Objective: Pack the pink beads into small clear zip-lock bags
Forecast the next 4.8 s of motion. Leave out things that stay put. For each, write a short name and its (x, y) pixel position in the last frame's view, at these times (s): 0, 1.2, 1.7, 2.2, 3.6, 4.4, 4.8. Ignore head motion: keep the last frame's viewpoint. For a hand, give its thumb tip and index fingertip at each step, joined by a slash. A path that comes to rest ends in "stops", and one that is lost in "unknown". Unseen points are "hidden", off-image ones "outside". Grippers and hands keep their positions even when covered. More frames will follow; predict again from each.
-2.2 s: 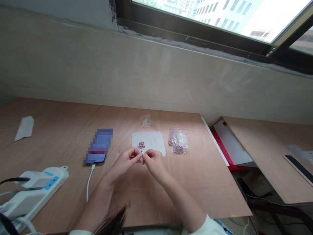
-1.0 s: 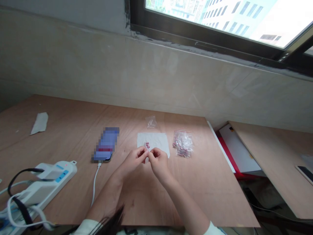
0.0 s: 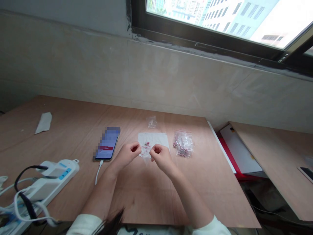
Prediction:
small clear zip-lock bag: (146, 154) (138, 152) (136, 151) (135, 151) (137, 149) stops
left hand: (142, 148)/(140, 154) (141, 157)/(142, 146) (138, 157)/(139, 146) (136, 156)/(137, 145) (139, 153)/(139, 144) stops
right hand: (151, 151)/(152, 156) (149, 151)/(148, 150) (148, 152)/(145, 151) (146, 153)/(143, 152) (149, 143)/(147, 143) stops

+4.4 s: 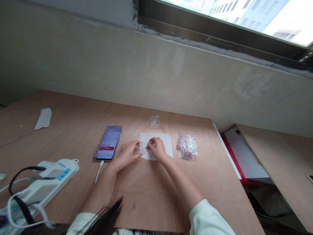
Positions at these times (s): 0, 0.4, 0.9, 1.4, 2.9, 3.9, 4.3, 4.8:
small clear zip-lock bag: (139, 148) (139, 150) (139, 149) (140, 148) (153, 159) (186, 141) (192, 143) hidden
left hand: (141, 154)/(142, 144) (141, 154)/(141, 145) (142, 153)/(142, 144) (141, 152)/(141, 143) (151, 153)/(150, 158) (138, 150)/(138, 151) (135, 157)/(136, 157) (134, 156)/(137, 157)
right hand: (149, 144)/(149, 142) (150, 145)/(149, 145) (148, 144)/(148, 143) (147, 144)/(147, 145) (157, 153)/(159, 156) (180, 142)/(179, 141) (189, 144)/(191, 141) (157, 128)/(154, 126)

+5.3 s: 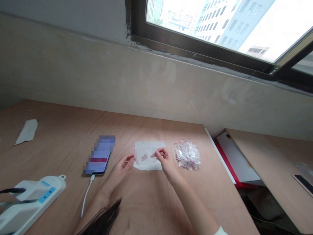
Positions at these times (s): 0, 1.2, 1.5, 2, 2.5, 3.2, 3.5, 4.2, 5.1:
small clear zip-lock bag: (148, 153) (142, 167) (142, 171) (134, 160) stops
left hand: (134, 160)/(136, 158) (139, 165)/(140, 160) (138, 175)/(144, 163) (137, 167)/(136, 154) stops
right hand: (157, 150)/(157, 152) (148, 166)/(149, 171) (148, 170)/(147, 174) (147, 156)/(146, 156) (142, 157)/(143, 156) (144, 156)/(142, 156) (143, 157)/(142, 156) (144, 160)/(142, 160) (143, 160)/(142, 156)

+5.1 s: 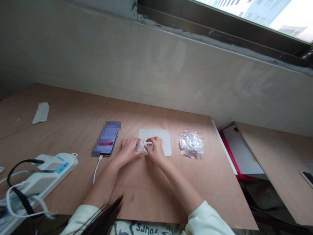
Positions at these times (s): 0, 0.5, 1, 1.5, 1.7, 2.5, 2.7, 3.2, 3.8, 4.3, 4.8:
small clear zip-lock bag: (140, 146) (140, 146) (141, 146) (141, 145) (142, 145) (150, 156) (150, 156) (150, 156) (150, 155) (151, 156) (191, 140)
pink beads: (149, 145) (150, 145) hidden hidden hidden (147, 162) (148, 162) (149, 163) (151, 163) (151, 162) hidden
left hand: (143, 151)/(141, 141) (143, 151)/(142, 142) (144, 151)/(142, 142) (144, 151)/(143, 140) (146, 151)/(144, 141) (148, 147)/(148, 146) (149, 146)/(148, 147) (149, 144)/(147, 147) (148, 144)/(148, 146) (150, 146)/(150, 149) (138, 153)/(139, 153)
right hand: (147, 146)/(146, 142) (148, 146)/(147, 142) (150, 145)/(149, 141) (155, 143)/(153, 143) (149, 145)/(147, 144) (159, 148)/(159, 144) (159, 147)/(159, 148) (156, 145)/(156, 146) (155, 145)/(156, 147) (153, 152)/(154, 152) (186, 142)/(188, 139)

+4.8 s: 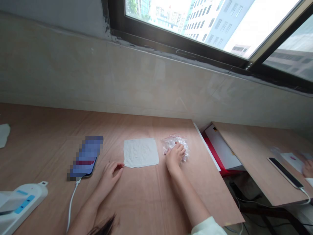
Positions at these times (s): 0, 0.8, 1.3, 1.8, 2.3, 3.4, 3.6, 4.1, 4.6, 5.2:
small clear zip-lock bag: (175, 145) (176, 147) (176, 147) (176, 147) (176, 147) (176, 147) (176, 147) (176, 147) (175, 146) (145, 162)
left hand: (123, 167)/(123, 166) (119, 177)/(121, 178) (120, 176)/(121, 179) (120, 177)/(121, 179) (120, 177)/(120, 179) (120, 176)/(120, 178) (120, 176)/(121, 178) (120, 176)/(121, 178) (120, 176)/(121, 178) (131, 163)/(134, 158)
right hand: (170, 148)/(173, 144) (156, 161)/(154, 167) (156, 162)/(154, 166) (156, 162)/(154, 167) (156, 162)/(155, 168) (156, 162)/(156, 169) (156, 162)/(156, 169) (156, 162)/(156, 169) (169, 149)/(173, 146) (153, 159)/(151, 160)

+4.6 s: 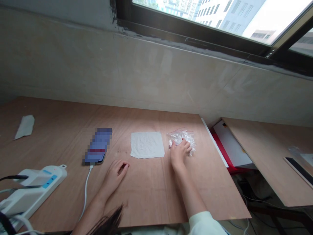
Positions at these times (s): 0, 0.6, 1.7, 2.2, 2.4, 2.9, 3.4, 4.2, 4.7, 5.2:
small clear zip-lock bag: (180, 140) (151, 154) (141, 154) (143, 155) (139, 156) (134, 152) (135, 149) (138, 149) (140, 157) (145, 157)
pink beads: hidden (155, 162) hidden (147, 160) (145, 158) (139, 150) (142, 145) stops
left hand: (128, 165)/(129, 167) (137, 153)/(140, 149) (138, 151)/(136, 156) (132, 151)/(135, 153) (131, 153)/(132, 157) (129, 151)/(127, 153) (129, 144)/(129, 148) (137, 141)/(130, 147) (135, 145)/(136, 146) (140, 147)/(139, 151)
right hand: (175, 143)/(179, 140) (159, 151)/(156, 152) (149, 155)/(150, 159) (145, 151)/(144, 151) (145, 149)/(147, 148) (144, 150)/(145, 153) (145, 150)/(145, 153) (145, 148)/(146, 152) (149, 147)/(147, 149) (151, 146)/(153, 150)

